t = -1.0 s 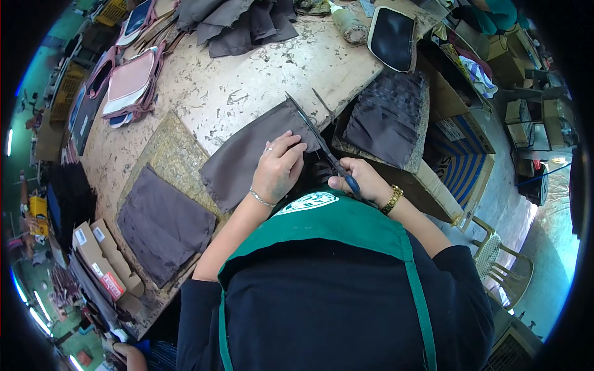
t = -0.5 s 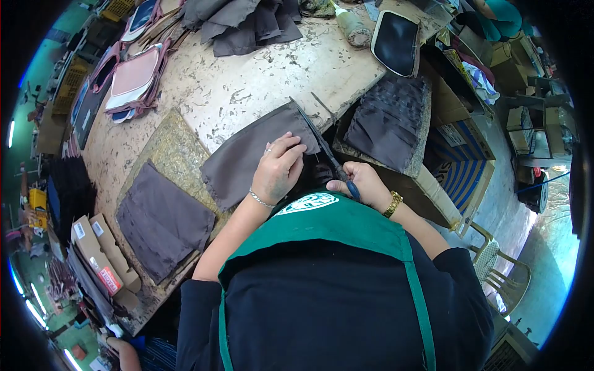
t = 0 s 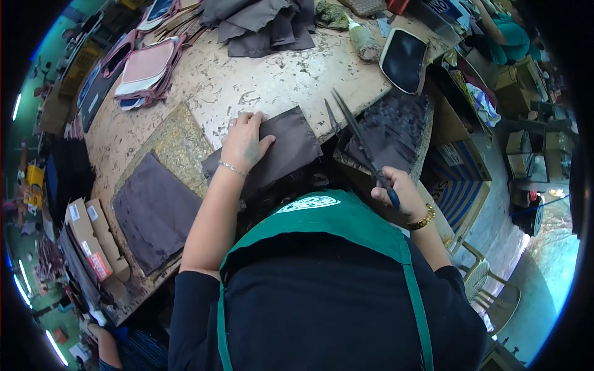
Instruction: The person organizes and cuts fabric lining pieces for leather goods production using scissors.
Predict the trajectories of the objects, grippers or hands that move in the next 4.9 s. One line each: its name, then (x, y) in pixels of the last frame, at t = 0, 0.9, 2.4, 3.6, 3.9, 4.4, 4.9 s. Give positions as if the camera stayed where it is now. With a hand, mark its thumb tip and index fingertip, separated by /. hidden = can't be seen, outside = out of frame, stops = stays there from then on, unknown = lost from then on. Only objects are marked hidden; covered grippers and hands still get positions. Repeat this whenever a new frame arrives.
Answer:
large scissors with blue handles: (368, 156) (356, 157) (356, 149) (351, 163) stops
gray-brown fabric lining piece: (269, 153) (198, 131) (174, 94) stops
gray-brown fabric lining piece: hidden hidden (235, 126) (241, 120) (249, 125) stops
left hand: (270, 129)/(262, 117) (170, 98)/(172, 99) (293, 113)/(294, 99) (288, 117)/(290, 106) (294, 130)/(299, 117) (294, 134)/(299, 119) unknown
right hand: (371, 192)/(383, 190) (378, 191)/(388, 173) (362, 189)/(382, 178) (355, 199)/(368, 201) (351, 196)/(363, 199) (348, 194)/(362, 198) (344, 196)/(363, 199)

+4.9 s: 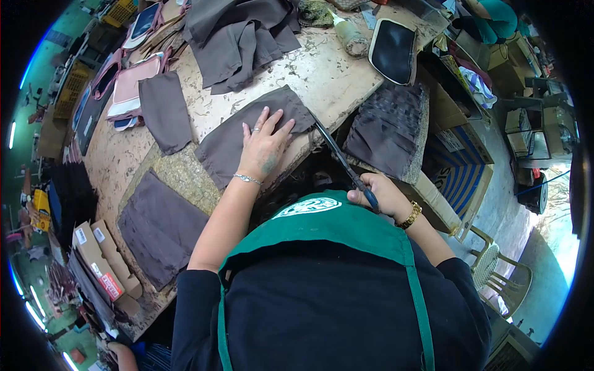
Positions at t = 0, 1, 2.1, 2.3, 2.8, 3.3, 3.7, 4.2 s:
large scissors with blue handles: (344, 162) (346, 167) (337, 153) (333, 148) (332, 147) (328, 142) stops
right hand: (344, 198)/(364, 198) (345, 204)/(369, 201) (338, 183)/(354, 187) (333, 176)/(349, 181) (332, 176)/(349, 181) (324, 163)/(343, 172) (324, 158)/(340, 169) (319, 159)/(341, 165)

